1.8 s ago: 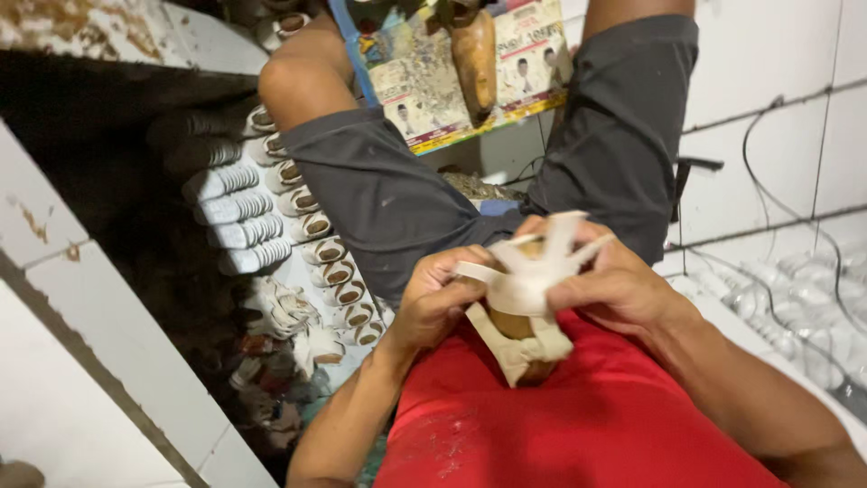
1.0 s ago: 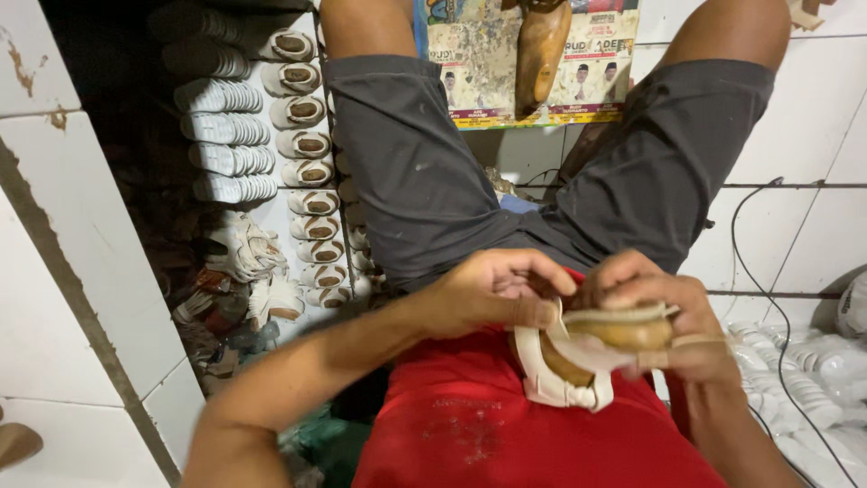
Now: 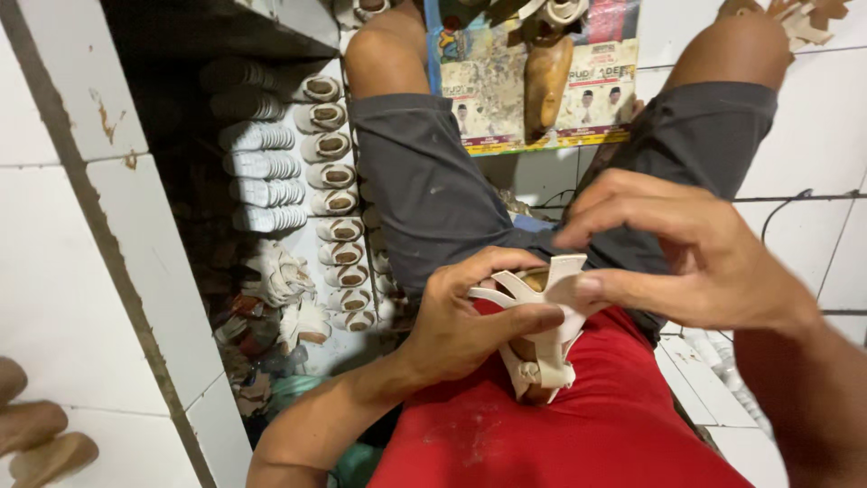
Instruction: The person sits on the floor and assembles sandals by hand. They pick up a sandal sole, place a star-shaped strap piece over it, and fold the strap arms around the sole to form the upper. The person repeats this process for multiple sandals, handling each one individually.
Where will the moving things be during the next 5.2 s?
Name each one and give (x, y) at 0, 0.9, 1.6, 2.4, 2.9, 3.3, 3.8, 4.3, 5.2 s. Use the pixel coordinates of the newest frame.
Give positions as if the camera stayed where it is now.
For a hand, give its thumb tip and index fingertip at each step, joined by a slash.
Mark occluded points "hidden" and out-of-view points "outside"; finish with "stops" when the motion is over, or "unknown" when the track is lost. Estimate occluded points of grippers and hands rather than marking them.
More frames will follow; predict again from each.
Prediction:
white strap sandal on wooden last: (542, 325) (547, 330) (546, 336) (551, 347) (531, 380) (514, 472) outside outside outside
left hand: (547, 319)/(538, 270) (548, 338)/(540, 292) (548, 350)/(540, 297) (548, 378)/(543, 318) (518, 375)/(516, 320) (479, 467)/(477, 396) outside/(482, 443) outside/(528, 455) outside/(537, 450)
right hand: (587, 293)/(570, 246) (582, 271)/(573, 238) (581, 295)/(571, 282) (589, 354)/(572, 329) (617, 364)/(566, 309) (558, 412)/(543, 403) (549, 442)/(548, 442) (577, 474)/(513, 344) (577, 431)/(574, 445)

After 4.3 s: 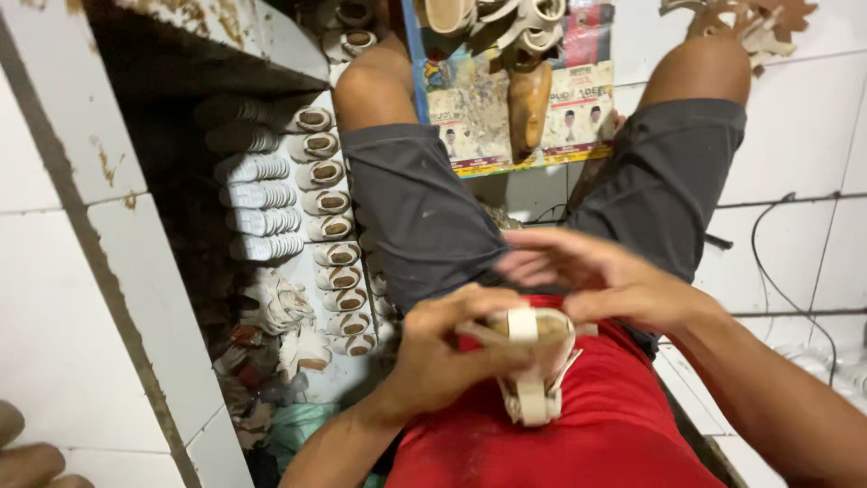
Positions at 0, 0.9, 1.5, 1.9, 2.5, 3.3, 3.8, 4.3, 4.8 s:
white strap sandal on wooden last: (534, 359) (535, 357) (548, 329) (561, 365) (534, 328) (540, 321) (556, 304) (504, 136) (508, 118)
left hand: (525, 363)/(525, 310) (533, 360)/(531, 306) (552, 332)/(528, 247) (530, 367)/(526, 330) (519, 290)/(575, 245) (515, 281)/(519, 286) (541, 263)/(559, 225) (529, 181)/(474, 92) (537, 139)/(477, 90)
right hand: (562, 313)/(508, 243) (563, 302)/(563, 318) (588, 292)/(574, 198) (598, 347)/(601, 232) (577, 325)/(558, 209) (575, 324)/(565, 186) (585, 309)/(581, 165) (557, 156)/(576, 95) (545, 182)/(569, 131)

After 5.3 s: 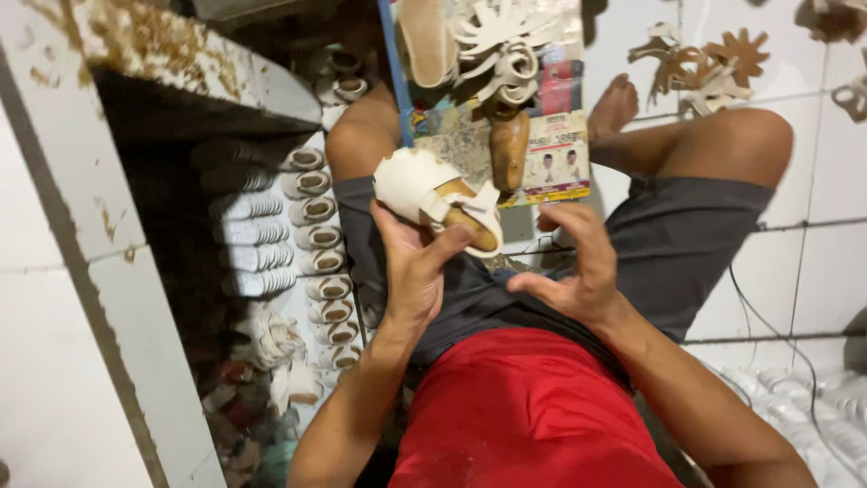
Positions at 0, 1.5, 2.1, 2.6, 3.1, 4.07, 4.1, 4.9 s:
white strap sandal on wooden last: (436, 201) (509, 204) (504, 188) (491, 195) (517, 121) (384, 153) (381, 152) (388, 183)
left hand: (471, 232)/(410, 178) (491, 206)/(494, 177) (481, 183)/(487, 165) (465, 195)/(468, 169) (523, 157)/(499, 138) (398, 168)/(379, 155) (394, 167)/(377, 153) (388, 183)/(375, 176)
right hand: (501, 285)/(540, 205) (526, 249)/(550, 203) (524, 223)/(547, 177) (511, 245)/(537, 192) (561, 141)/(550, 129) (398, 161)/(392, 146) (393, 159)/(390, 146) (383, 155)/(385, 156)

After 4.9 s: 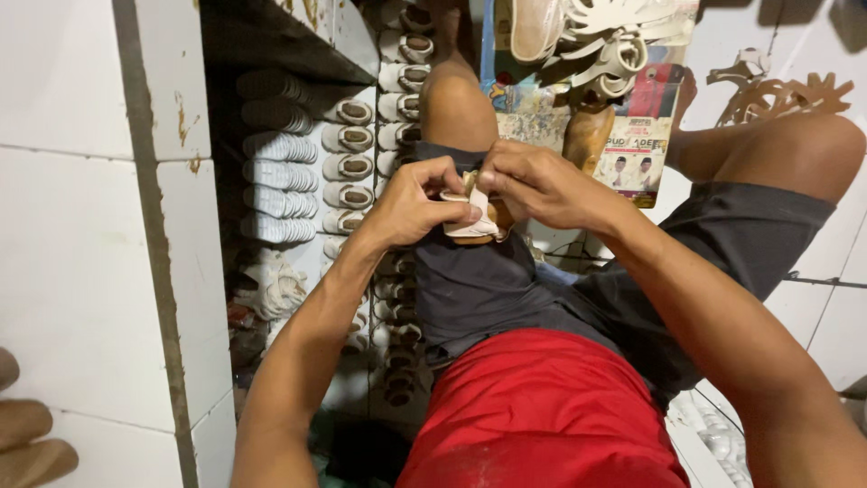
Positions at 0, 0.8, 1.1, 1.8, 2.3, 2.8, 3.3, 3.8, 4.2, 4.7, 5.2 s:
white strap sandal on wooden last: (475, 214) (481, 186) (481, 181) (484, 158) (490, 192) (493, 176) (531, 130) (560, 149) (564, 158) (574, 157) (485, 151)
left hand: (474, 213)/(458, 200) (482, 185)/(469, 173) (481, 181)/(470, 169) (481, 188)/(466, 168) (476, 221)/(469, 205) (482, 207)/(471, 190) (474, 178)/(499, 172) (515, 172)/(566, 160) (518, 186)/(567, 181) (530, 194)/(514, 174) (467, 174)/(456, 159)
right hand: (483, 182)/(479, 181) (485, 153)/(480, 152) (487, 164)/(490, 156) (484, 176)/(489, 105) (484, 214)/(491, 172) (486, 159)/(487, 151) (518, 89)/(507, 86) (538, 95)/(527, 117) (558, 123)/(571, 115) (604, 152)/(590, 86) (469, 130)/(466, 117)

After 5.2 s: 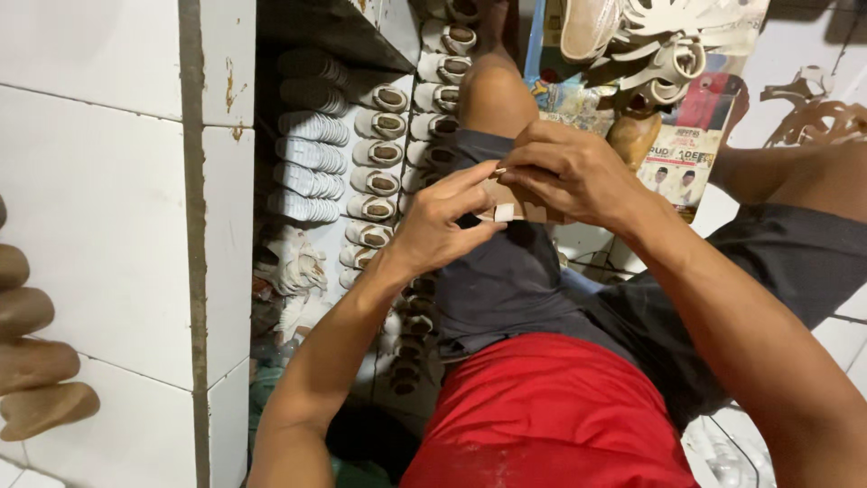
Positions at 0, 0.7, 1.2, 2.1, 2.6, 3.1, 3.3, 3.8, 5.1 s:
white strap sandal on wooden last: (522, 201) (522, 209) (568, 148) (611, 163) (595, 169) (577, 174) (573, 178) (654, 191) (600, 339)
left hand: (497, 223)/(486, 205) (488, 220)/(496, 195) (541, 201)/(491, 174) (611, 208)/(598, 132) (589, 157)/(667, 156) (558, 159)/(632, 162) (562, 160)/(634, 165) (684, 219)/(670, 135) (634, 332)/(627, 321)
right hand: (506, 176)/(505, 162) (499, 187)/(487, 150) (610, 174)/(602, 125) (623, 278)/(694, 188) (691, 278)/(775, 217) (674, 260)/(682, 230) (674, 257)/(690, 226) (729, 235)/(716, 171) (643, 332)/(633, 311)

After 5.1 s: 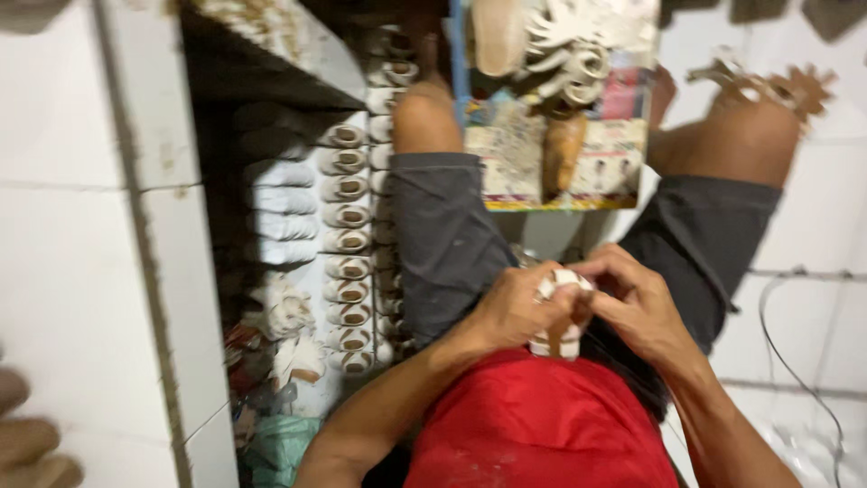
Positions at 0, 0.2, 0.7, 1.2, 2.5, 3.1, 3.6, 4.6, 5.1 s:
white strap sandal on wooden last: (559, 314) (570, 296) (362, 193) (62, 15) outside stops
wooden shoe last: (564, 153) (564, 153) (564, 153) (564, 153) (572, 67) (566, 36) (590, 66) (566, 45) outside
tan sandal sole: (497, 33) (497, 33) (497, 33) (497, 33) outside (526, 18) (557, 25) hidden hidden
white star-shaped strap piece: (580, 70) (580, 70) (580, 70) (580, 70) (580, 70) (580, 70) (580, 70) outside (667, 30)
left hand: (570, 295)/(567, 288) (566, 257)/(571, 256) (284, 196)/(290, 139) outside outside (606, 80)/outside (623, 97)/outside (591, 66)/outside outside
right hand: (583, 295)/(571, 277) (595, 273)/(580, 249) (566, 146)/(555, 140) (566, 117)/(560, 117) (574, 47)/(580, 31) (581, 100)/(635, 18) (603, 121)/(646, 67) outside outside

